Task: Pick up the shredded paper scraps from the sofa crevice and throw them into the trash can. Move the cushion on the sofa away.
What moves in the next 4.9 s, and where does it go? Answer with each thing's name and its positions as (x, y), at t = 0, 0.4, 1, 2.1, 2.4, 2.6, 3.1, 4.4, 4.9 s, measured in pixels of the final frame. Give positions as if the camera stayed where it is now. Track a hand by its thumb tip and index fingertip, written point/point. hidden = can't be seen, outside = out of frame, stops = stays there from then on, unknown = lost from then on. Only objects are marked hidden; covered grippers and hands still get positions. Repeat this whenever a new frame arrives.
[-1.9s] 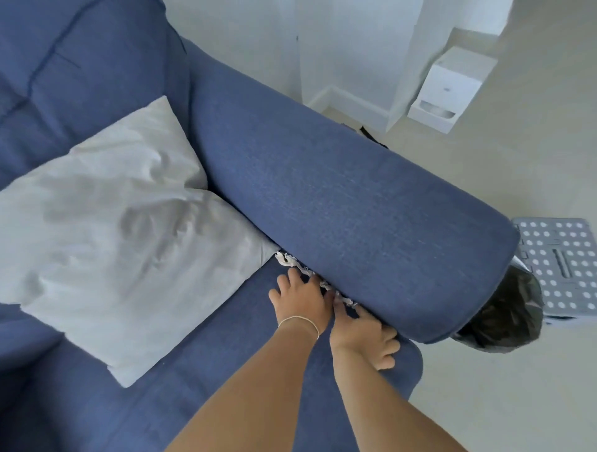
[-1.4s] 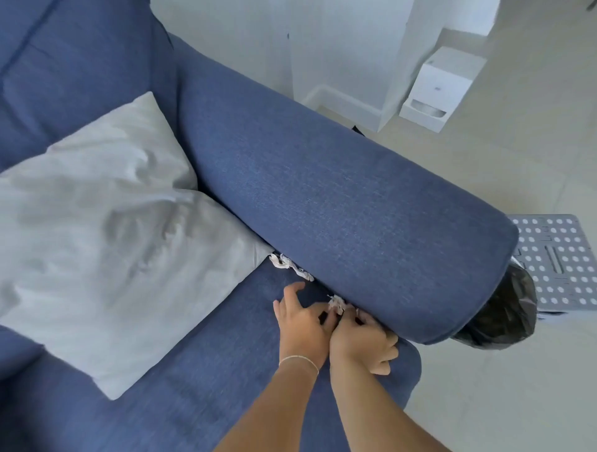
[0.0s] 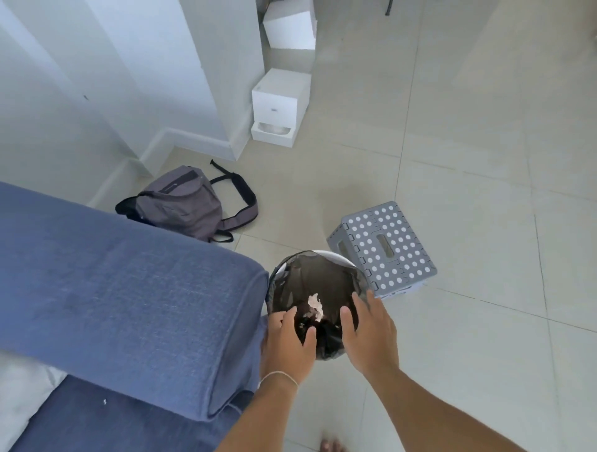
light grey cushion: (21, 391) (21, 391) (21, 391) (21, 391) (21, 391) (21, 391) (21, 391) outside outside
shredded paper scrap: (87, 366) (87, 366) (87, 366) (191, 439) (291, 437) (313, 394) (326, 299) hidden hidden
shredded paper scrap: (109, 372) (109, 372) (109, 372) (219, 418) (312, 341) (327, 324) hidden hidden hidden
right hand: (346, 308)/(357, 293) (270, 402)/(282, 398) (97, 404)/(118, 375) (241, 426)/(239, 426) (324, 357)/(322, 361) (352, 332)/(345, 330) (353, 326)/(345, 318) outside outside

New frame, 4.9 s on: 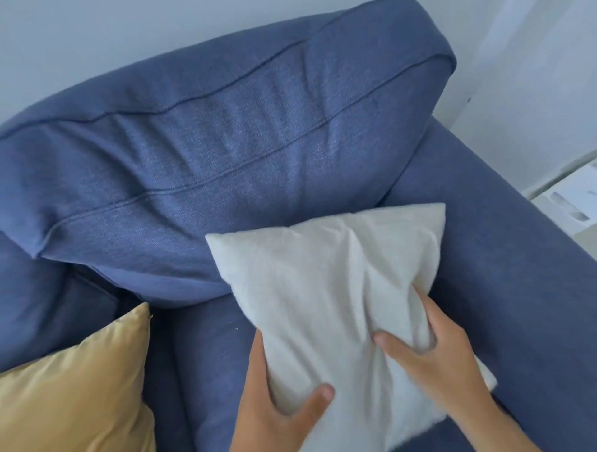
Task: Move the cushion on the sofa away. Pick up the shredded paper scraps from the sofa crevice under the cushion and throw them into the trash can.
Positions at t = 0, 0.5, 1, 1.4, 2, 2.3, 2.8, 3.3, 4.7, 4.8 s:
light grey cushion: (340, 322) (337, 405) (375, 346) stops
shredded paper scrap: hidden (314, 261) (314, 261) (313, 258) (339, 259) (446, 227) outside hidden hidden hidden
shredded paper scrap: hidden (337, 248) (337, 248) (333, 247) (362, 241) (466, 212) outside hidden hidden hidden
left hand: (330, 396)/(272, 315) (324, 426)/(266, 372) (336, 291)/(319, 277) (317, 261)/(306, 270) (341, 259)/(340, 263) (443, 231)/(443, 236) outside outside (380, 277)/(370, 251) (372, 274)/(366, 248)
right hand: (375, 343)/(399, 283) (365, 395)/(393, 336) (343, 294)/(346, 283) (328, 252)/(344, 249) (360, 242)/(365, 257) (461, 212)/(456, 223) outside outside (421, 292)/(415, 277) (387, 296)/(380, 276)

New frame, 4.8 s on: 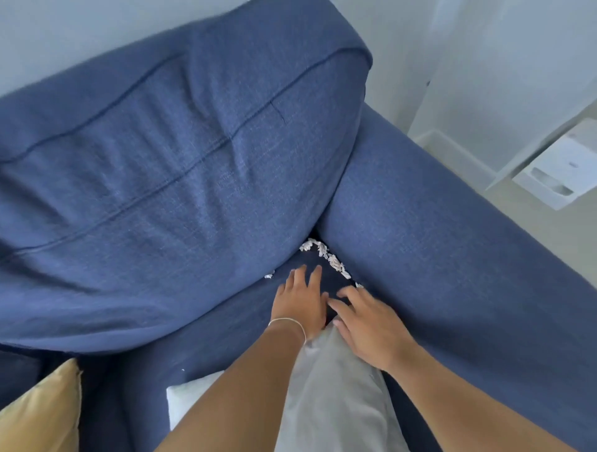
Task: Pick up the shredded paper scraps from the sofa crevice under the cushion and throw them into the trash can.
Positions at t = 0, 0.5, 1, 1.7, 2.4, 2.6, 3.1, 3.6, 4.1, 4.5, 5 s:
shredded paper scrap: (312, 245) (312, 245) (319, 268) (356, 272) outside outside outside hidden hidden hidden hidden
shredded paper scrap: (336, 264) (336, 264) (335, 271) (378, 303) outside outside hidden hidden hidden hidden hidden
left hand: (323, 295)/(317, 265) (321, 259)/(322, 243) (304, 275)/(307, 276) (330, 285)/(337, 286) outside outside outside outside (593, 361)/(557, 317) (334, 335)/(324, 294) (287, 307)/(282, 280)
right hand: (337, 319)/(330, 296) (333, 294)/(329, 257) (336, 296)/(332, 293) (396, 314)/(383, 299) outside outside outside outside outside (453, 350)/(453, 316) (334, 305)/(325, 280)

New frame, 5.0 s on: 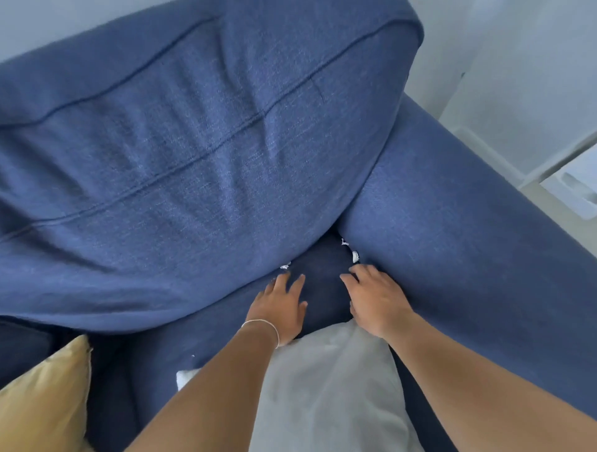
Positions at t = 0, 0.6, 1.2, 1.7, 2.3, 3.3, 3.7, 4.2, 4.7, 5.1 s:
tiny paper scrap: (285, 267) (291, 269) (298, 271) (459, 256) outside hidden hidden hidden hidden hidden
small paper scrap: (353, 253) hidden hidden (514, 255) outside outside outside outside outside hidden
left hand: (304, 300)/(300, 271) (301, 297)/(296, 269) (317, 295)/(308, 265) (469, 292)/(469, 242) outside outside outside outside outside outside
right hand: (353, 301)/(344, 275) (343, 267)/(332, 235) (389, 296)/(372, 294) (541, 260)/(525, 253) outside outside outside outside outside outside

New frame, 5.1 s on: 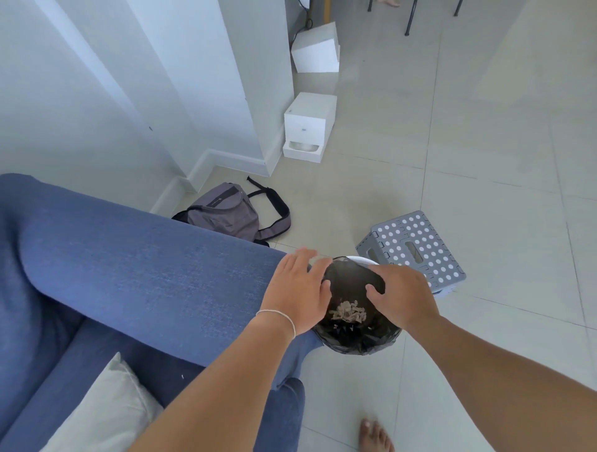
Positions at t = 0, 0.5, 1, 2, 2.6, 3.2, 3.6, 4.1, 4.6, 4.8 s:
shredded paper scrap: hidden hidden (104, 342) (137, 335) (94, 350) (206, 237) (378, 276) (373, 288) hidden hidden
shredded paper scrap: hidden hidden (117, 348) (157, 335) (121, 359) (275, 269) (396, 289) hidden hidden hidden
left hand: (325, 280)/(325, 260) (154, 316)/(139, 289) (78, 366)/(76, 346) (143, 331)/(146, 333) (105, 341)/(104, 354) (213, 238)/(213, 247) (381, 272)/(370, 274) (371, 286)/(365, 275) (357, 282)/(356, 266) (291, 287)/(287, 262)
right hand: (367, 282)/(369, 264) (216, 291)/(217, 271) (127, 381)/(135, 375) (157, 335)/(163, 342) (125, 366)/(122, 368) (285, 279)/(281, 282) (400, 296)/(398, 299) (402, 314)/(399, 308) (368, 305)/(375, 289) (334, 246)/(345, 230)

